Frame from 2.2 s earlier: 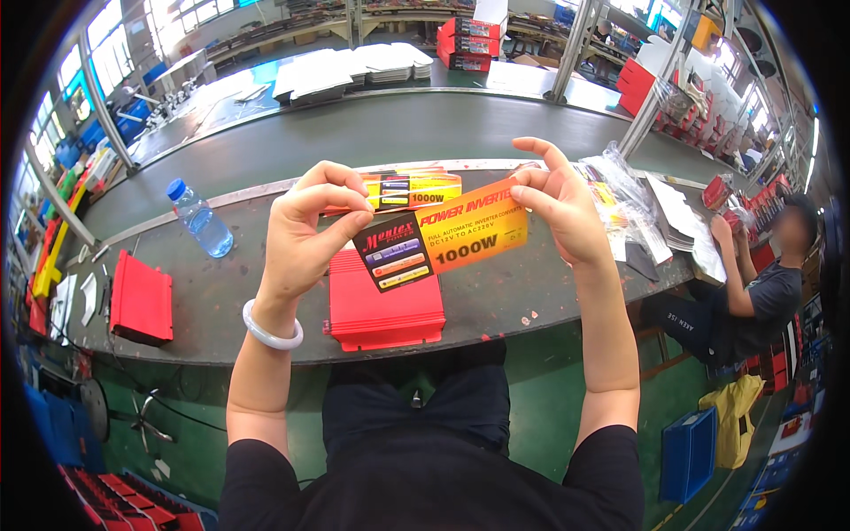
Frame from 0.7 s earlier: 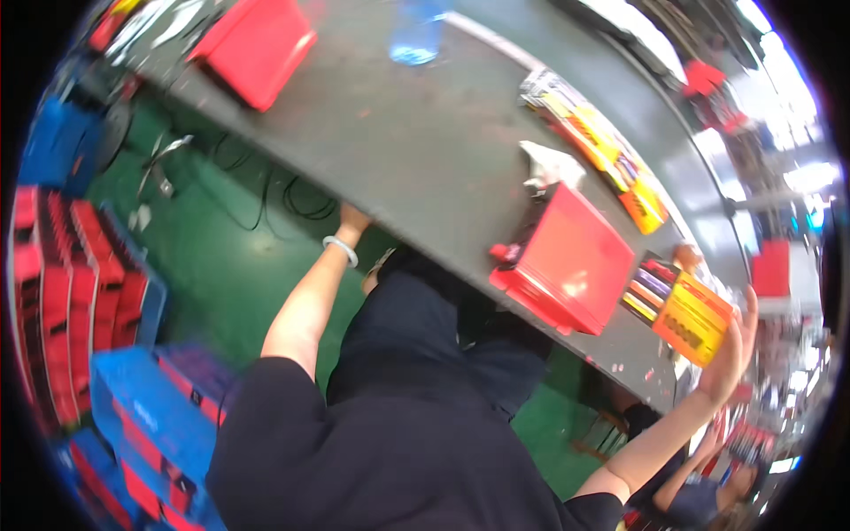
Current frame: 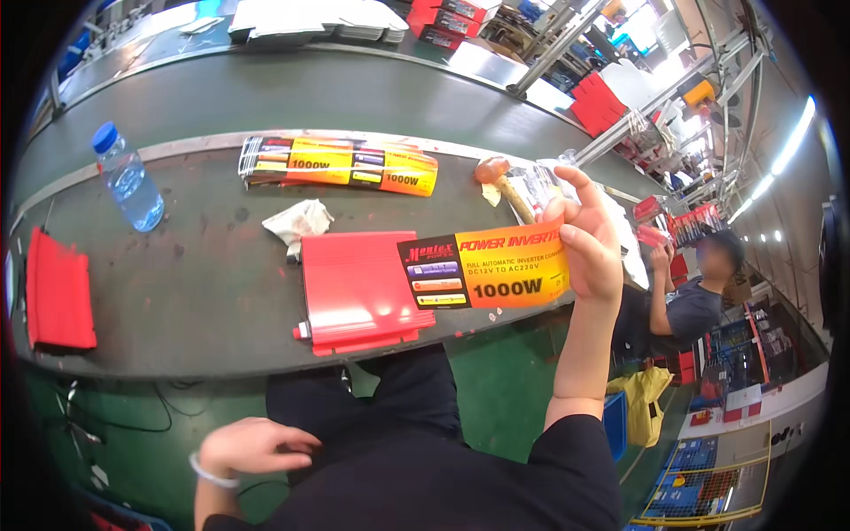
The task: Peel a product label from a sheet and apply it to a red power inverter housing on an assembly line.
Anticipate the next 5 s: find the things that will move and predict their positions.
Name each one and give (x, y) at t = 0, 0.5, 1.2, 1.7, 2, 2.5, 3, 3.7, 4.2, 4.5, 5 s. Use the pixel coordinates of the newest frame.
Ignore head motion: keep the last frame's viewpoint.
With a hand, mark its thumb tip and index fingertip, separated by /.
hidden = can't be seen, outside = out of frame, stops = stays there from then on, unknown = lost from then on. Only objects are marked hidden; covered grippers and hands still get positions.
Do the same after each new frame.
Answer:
yellow and black 1000W power inverter label: (486, 269) (498, 291) (499, 291) (503, 289) (500, 292) (496, 287) stops
left hand: (307, 464)/(312, 449) (462, 277)/(458, 259) (456, 268)/(457, 263) (463, 267)/(461, 263) (466, 271)/(463, 266) (463, 267)/(464, 262) (460, 271)/(459, 266) (457, 272)/(456, 269) stops
right hand: (560, 231)/(555, 167) (557, 246)/(545, 182) (549, 239)/(543, 180) (552, 232)/(548, 174) (554, 236)/(545, 172) (552, 234)/(546, 170) (549, 233)/(545, 167) (546, 232)/(541, 167) stops

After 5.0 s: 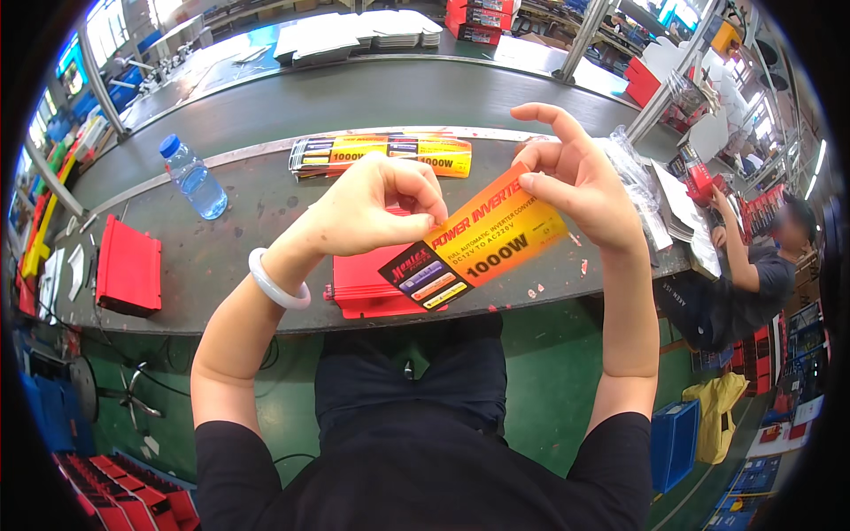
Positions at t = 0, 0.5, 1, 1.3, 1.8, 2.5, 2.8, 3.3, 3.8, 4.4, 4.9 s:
yellow and black 1000W power inverter label: (473, 243) (474, 237) (472, 240) (471, 242) (473, 231) (468, 213) (469, 222) (467, 226) (534, 210) (526, 178) (512, 179)
left hand: (430, 229)/(436, 225) (430, 230)/(433, 226) (432, 234)/(432, 231) (431, 226)/(435, 224) (434, 228)/(436, 226) (429, 189)/(433, 189) (431, 192)/(437, 193) (433, 198)/(434, 204) (302, 166)/(325, 170) (217, 319)/(219, 320) (195, 363)/(199, 363)
right hand: (519, 180)/(511, 118) (519, 179)/(512, 118) (521, 181)/(510, 119) (520, 181)/(510, 120) (522, 180)/(513, 117) (523, 175)/(512, 114) (521, 172)/(509, 114) (524, 173)/(513, 113) (581, 173)/(582, 116) (577, 140)/(573, 88) (561, 135)/(556, 88)

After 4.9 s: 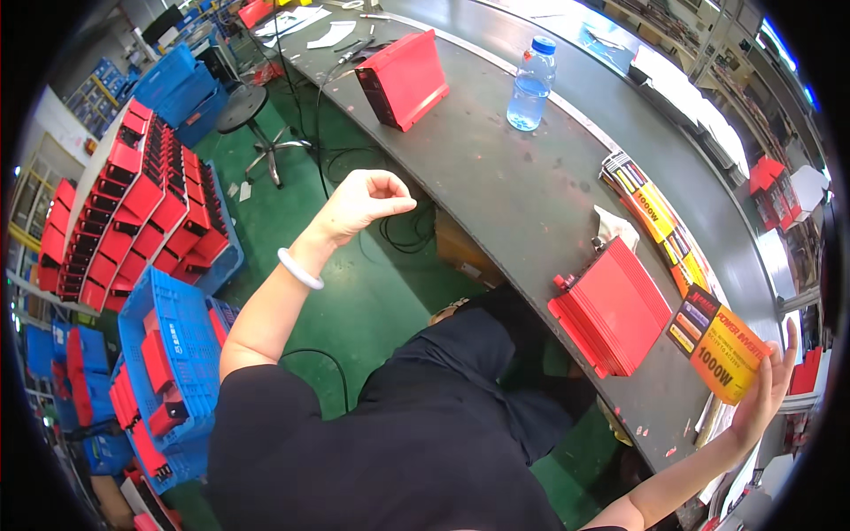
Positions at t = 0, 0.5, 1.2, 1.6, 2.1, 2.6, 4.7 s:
yellow and black 1000W power inverter label: (719, 346) (722, 361) (714, 345) (703, 316) (711, 284) (703, 295) (647, 283)
left hand: (411, 199)/(410, 202) (415, 217)/(419, 211) (648, 306)/(659, 288) (650, 270)/(643, 271) (675, 237)/(682, 222) (683, 202)/(682, 195) (609, 232)/(612, 226)
right hand: (765, 355)/(787, 322) (768, 372)/(794, 340) (765, 359)/(794, 305) (756, 343)/(784, 309) (742, 325)/(730, 299) (713, 357)/(703, 307) unknown

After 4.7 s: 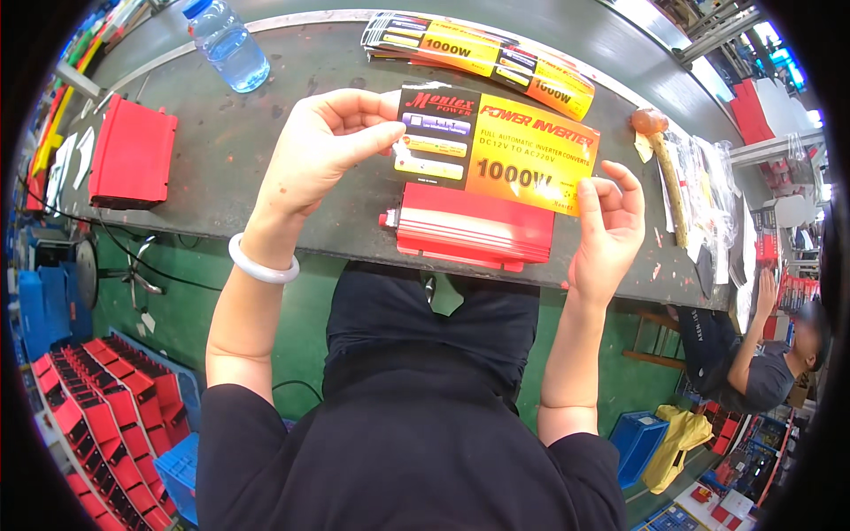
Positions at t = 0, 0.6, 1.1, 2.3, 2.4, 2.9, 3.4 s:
yellow and black 1000W power inverter label: (495, 150) (493, 182) (490, 200) stops
left hand: (397, 131)/(400, 116) (411, 174)/(403, 119) (410, 187)/(408, 126) (413, 189)/(417, 122) stops

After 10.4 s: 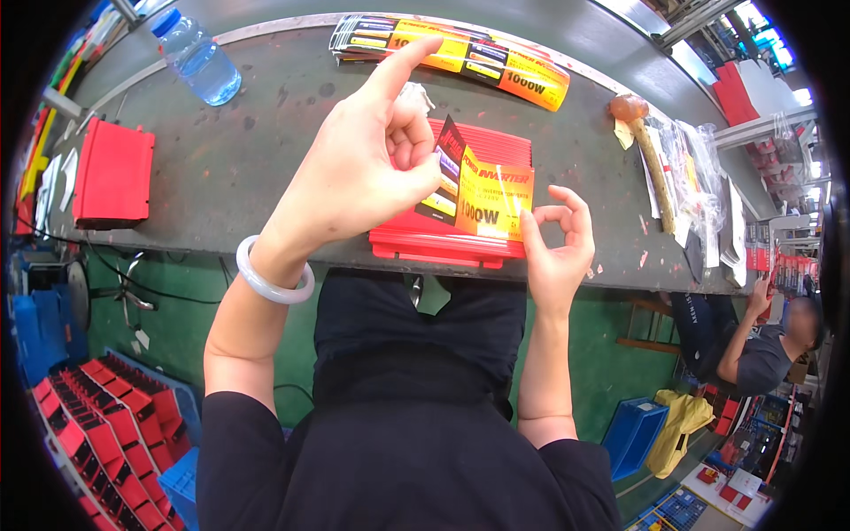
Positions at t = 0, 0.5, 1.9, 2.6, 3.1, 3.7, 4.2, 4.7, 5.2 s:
yellow and black 1000W power inverter label: (467, 189) (484, 200) (508, 210) (506, 222) (502, 224) (503, 225) (482, 190) (481, 191) (489, 194)
left hand: (425, 160)/(440, 50) (474, 165)/(479, 47) (523, 165)/(524, 54) (544, 148)/(575, 27) (549, 167)/(552, 61) (549, 162)/(566, 62) (455, 151)/(439, 46) (446, 152)/(431, 50) (456, 153)/(440, 57)

